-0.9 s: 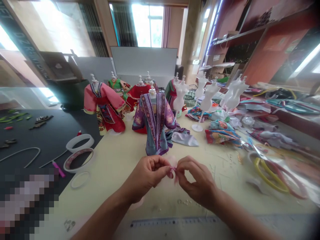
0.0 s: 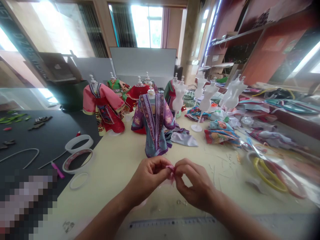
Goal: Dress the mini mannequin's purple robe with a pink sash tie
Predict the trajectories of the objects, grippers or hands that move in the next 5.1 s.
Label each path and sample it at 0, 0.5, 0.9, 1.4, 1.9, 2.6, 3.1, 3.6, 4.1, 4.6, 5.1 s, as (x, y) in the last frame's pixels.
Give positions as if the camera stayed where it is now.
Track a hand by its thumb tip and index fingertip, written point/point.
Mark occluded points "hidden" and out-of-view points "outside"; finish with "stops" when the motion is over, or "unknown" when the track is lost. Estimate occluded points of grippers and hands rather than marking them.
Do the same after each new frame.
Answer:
pink ribbon sash with tassels: (172, 172) (168, 161) (157, 156) (150, 154) (149, 158) (168, 162) (179, 165) (178, 167) (162, 162) (166, 167) (168, 167)
left hand: (175, 167)/(174, 171) (167, 156)/(167, 163) (152, 149)/(155, 155) (147, 145)/(142, 164) (142, 140)/(141, 160) (159, 152)/(158, 153) (177, 174)/(177, 171) (176, 175)/(180, 177) (171, 165)/(169, 171) (172, 168)/(171, 175) (173, 169)/(173, 173)
right hand: (178, 175)/(177, 180) (174, 176)/(167, 164) (173, 166)/(172, 173) (174, 164)/(175, 171) (180, 159)/(181, 168) (195, 151)/(193, 159) (196, 151)/(195, 160) (192, 149)/(190, 156) (188, 157)/(187, 150) (175, 169)/(170, 169) (176, 164)/(176, 169)

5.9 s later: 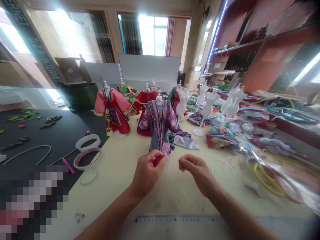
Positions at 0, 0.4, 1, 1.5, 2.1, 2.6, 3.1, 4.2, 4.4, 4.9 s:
pink ribbon sash with tassels: (162, 153) (162, 152) (163, 155) (163, 153) (166, 153) (173, 159) (174, 158) (175, 157) (173, 157) (164, 156)
left hand: (167, 157)/(166, 161) (166, 157)/(165, 159) (168, 159)/(167, 161) (168, 158)/(168, 158) (169, 160)/(169, 164) (170, 161)/(170, 158) (166, 157)/(166, 158) (170, 160)/(171, 154) (175, 166)/(174, 158) (165, 153)/(166, 157)
right hand: (181, 159)/(181, 165) (183, 171)/(183, 176) unknown

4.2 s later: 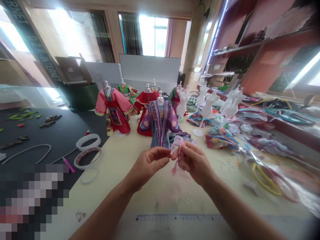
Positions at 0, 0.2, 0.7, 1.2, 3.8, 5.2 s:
pink ribbon sash with tassels: (176, 157) (174, 157) (164, 156) (161, 153) (167, 153) (157, 137)
left hand: (171, 160)/(171, 154) (176, 165)/(174, 158) (166, 153)/(167, 157) (165, 154)/(164, 156) (148, 144)/(147, 146) (138, 130)/(138, 132)
right hand: (183, 145)/(183, 155) (177, 149)/(176, 156) (170, 152)/(168, 158) (168, 158)/(167, 161) (177, 147)/(176, 157) (182, 138)/(178, 147)

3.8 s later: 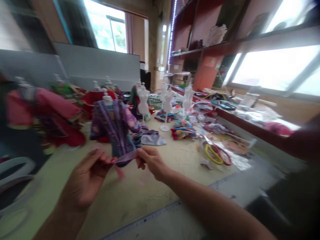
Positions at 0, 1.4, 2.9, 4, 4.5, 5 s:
pink ribbon sash with tassels: (126, 157) (111, 143) (102, 188) (102, 154) (103, 150) (102, 149)
left hand: (102, 153)/(98, 156) (83, 140)/(83, 142) (77, 184)/(84, 185) (111, 140)/(110, 143) (113, 137)/(114, 141) (114, 138)/(116, 142)
right hand: (136, 148)/(138, 159) (139, 138)/(138, 148) (107, 186)/(109, 193) (119, 141)/(125, 138) (120, 139)/(124, 140) (119, 142)/(123, 148)

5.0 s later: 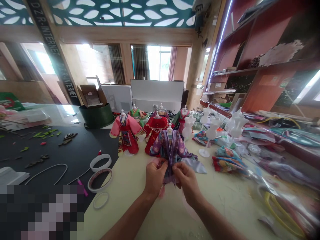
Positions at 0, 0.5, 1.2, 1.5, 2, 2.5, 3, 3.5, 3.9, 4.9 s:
pink ribbon sash with tassels: (160, 167) (160, 167) (160, 168) (160, 168) (163, 179) (167, 174) (168, 174) (169, 160) (169, 157) (167, 155)
left hand: (169, 160)/(168, 163) (171, 164)/(171, 164) (166, 160)/(167, 162) (167, 160)/(166, 162) (157, 164)/(160, 170) (154, 161)/(151, 181) (149, 157)/(147, 167) (156, 152)/(154, 149) (158, 149)/(156, 146) (164, 143)/(165, 141)
right hand: (173, 165)/(174, 170) (172, 165)/(174, 169) (173, 161)/(174, 163) (173, 160)/(174, 162) (175, 167)/(179, 172) (184, 172)/(186, 176) (179, 178)/(180, 182) (179, 160)/(179, 164) (179, 157)/(179, 160) (175, 151)/(174, 153)

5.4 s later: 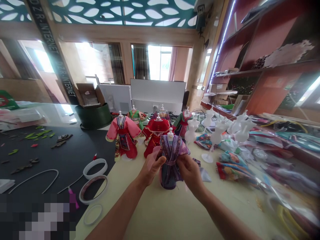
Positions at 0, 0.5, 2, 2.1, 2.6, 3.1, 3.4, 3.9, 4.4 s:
pink ribbon sash with tassels: (170, 163) (155, 157) (156, 159) (156, 159) (159, 159) (161, 160) (176, 169) (177, 169) (178, 172)
left hand: (168, 155)/(170, 152) (176, 161)/(172, 151) (175, 163)/(173, 152) (175, 164)/(173, 153) (179, 168)/(177, 153) (181, 169)/(179, 158) (181, 169)/(179, 160) (177, 166)/(175, 159) (178, 166)/(175, 158)
right hand: (177, 159)/(176, 161) (178, 161)/(177, 163) (181, 155)/(187, 162) (180, 156)/(185, 163) unknown

